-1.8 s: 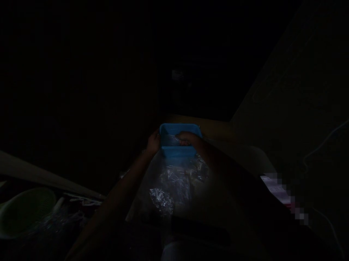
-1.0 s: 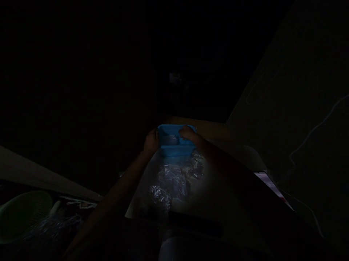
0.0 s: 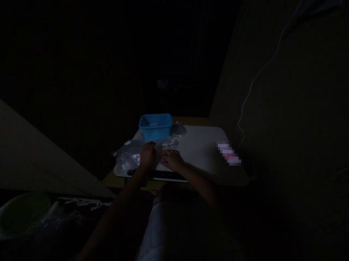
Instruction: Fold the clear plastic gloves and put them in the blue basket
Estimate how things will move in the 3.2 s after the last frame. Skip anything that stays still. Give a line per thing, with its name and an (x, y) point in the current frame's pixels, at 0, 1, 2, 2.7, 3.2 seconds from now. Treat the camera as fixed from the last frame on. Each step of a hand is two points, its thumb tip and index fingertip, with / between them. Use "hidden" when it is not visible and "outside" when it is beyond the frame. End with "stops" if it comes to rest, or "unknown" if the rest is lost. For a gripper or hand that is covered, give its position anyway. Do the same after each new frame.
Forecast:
clear plastic glove: (158, 154) (156, 151) (191, 148) (199, 144) (197, 132)
left hand: (153, 149)/(156, 143) (167, 146)/(168, 145) (186, 143)/(189, 144) (186, 137)/(185, 138) (187, 135)/(188, 136)
right hand: (162, 162)/(161, 159) (188, 154)/(183, 149) (203, 142)/(201, 143) (207, 131)/(209, 135) (210, 136)/(209, 137)

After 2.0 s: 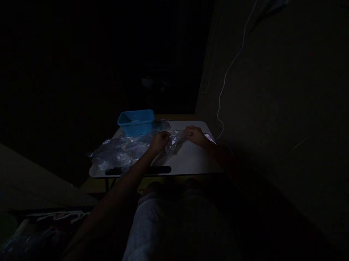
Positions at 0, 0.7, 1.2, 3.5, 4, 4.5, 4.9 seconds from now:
clear plastic glove: (174, 142) (182, 137) (178, 125) (179, 149) (179, 148) (176, 146) (178, 148)
left hand: (168, 137)/(171, 137) (168, 131)/(168, 132) (168, 129)/(170, 130) unknown
right hand: (185, 135)/(183, 136) (188, 124)/(190, 128) (191, 128)/(190, 129) (184, 156)/(182, 149) (184, 156)/(182, 149) (185, 157)/(183, 148) (173, 173)/(169, 161)

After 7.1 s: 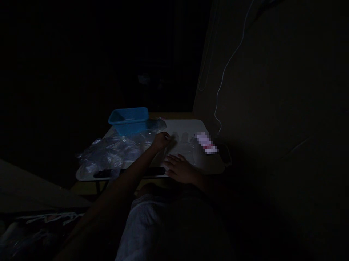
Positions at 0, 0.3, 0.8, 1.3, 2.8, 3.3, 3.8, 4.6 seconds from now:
left hand: (170, 142)/(171, 139) (168, 141)/(171, 141) (167, 157)/(169, 150) (168, 161)/(169, 150) (169, 159)/(170, 151) (166, 155)/(168, 147) (166, 155)/(165, 146) (166, 155)/(165, 145)
right hand: (166, 173)/(163, 164) (165, 174)/(162, 164) (176, 159)/(171, 157) (173, 156)/(172, 147) (173, 156)/(172, 147) (192, 140)/(191, 141) (192, 136)/(193, 136) (188, 141)/(184, 139)

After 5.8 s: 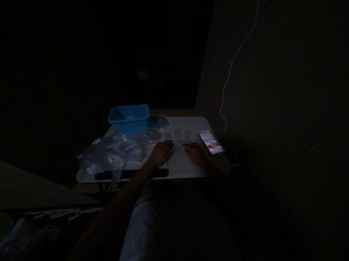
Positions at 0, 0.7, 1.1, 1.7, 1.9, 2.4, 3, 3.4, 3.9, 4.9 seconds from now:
right hand: (184, 149)/(179, 146) (186, 149)/(181, 145) (188, 149)/(183, 143) (187, 150)/(182, 146) (186, 150)/(181, 146) (187, 151)/(183, 149) (185, 151)/(180, 146) (186, 151)/(179, 147) (189, 152)/(183, 145) (193, 152)/(187, 150)

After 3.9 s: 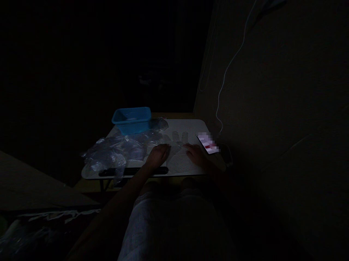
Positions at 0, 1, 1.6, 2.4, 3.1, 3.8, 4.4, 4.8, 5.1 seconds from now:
left hand: (168, 151)/(170, 147) (177, 160)/(181, 160) (174, 139)/(173, 144) (174, 151)/(170, 151) (170, 152)/(168, 149) (165, 151)/(165, 146) (167, 153)/(165, 146) (171, 151)/(170, 143) (165, 152)/(162, 154)
right hand: (187, 152)/(182, 146) (191, 151)/(185, 150) (195, 148)/(190, 151) (191, 144)/(190, 150) (192, 146)/(192, 142) (191, 145)/(191, 144) (191, 147)/(191, 146) stops

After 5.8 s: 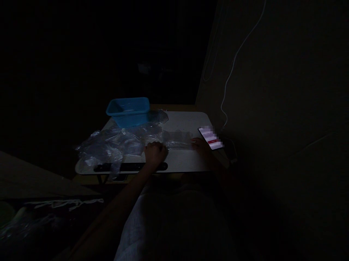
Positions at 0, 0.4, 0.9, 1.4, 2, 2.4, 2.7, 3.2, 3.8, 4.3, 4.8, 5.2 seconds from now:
left hand: (164, 146)/(161, 149) (166, 149)/(164, 141) (162, 145)/(161, 143) (163, 148)/(163, 148) (170, 147)/(168, 138) (173, 148)/(169, 139) stops
right hand: (191, 144)/(190, 141) (191, 144)/(190, 143) (192, 143)/(190, 141) (192, 145)/(189, 141) (191, 146)/(189, 141) (193, 146)/(190, 142) (196, 144)/(193, 141) (175, 157)/(173, 147) (186, 153)/(190, 143) (174, 149)/(174, 140) (181, 145)/(182, 136) (179, 143)/(179, 136)

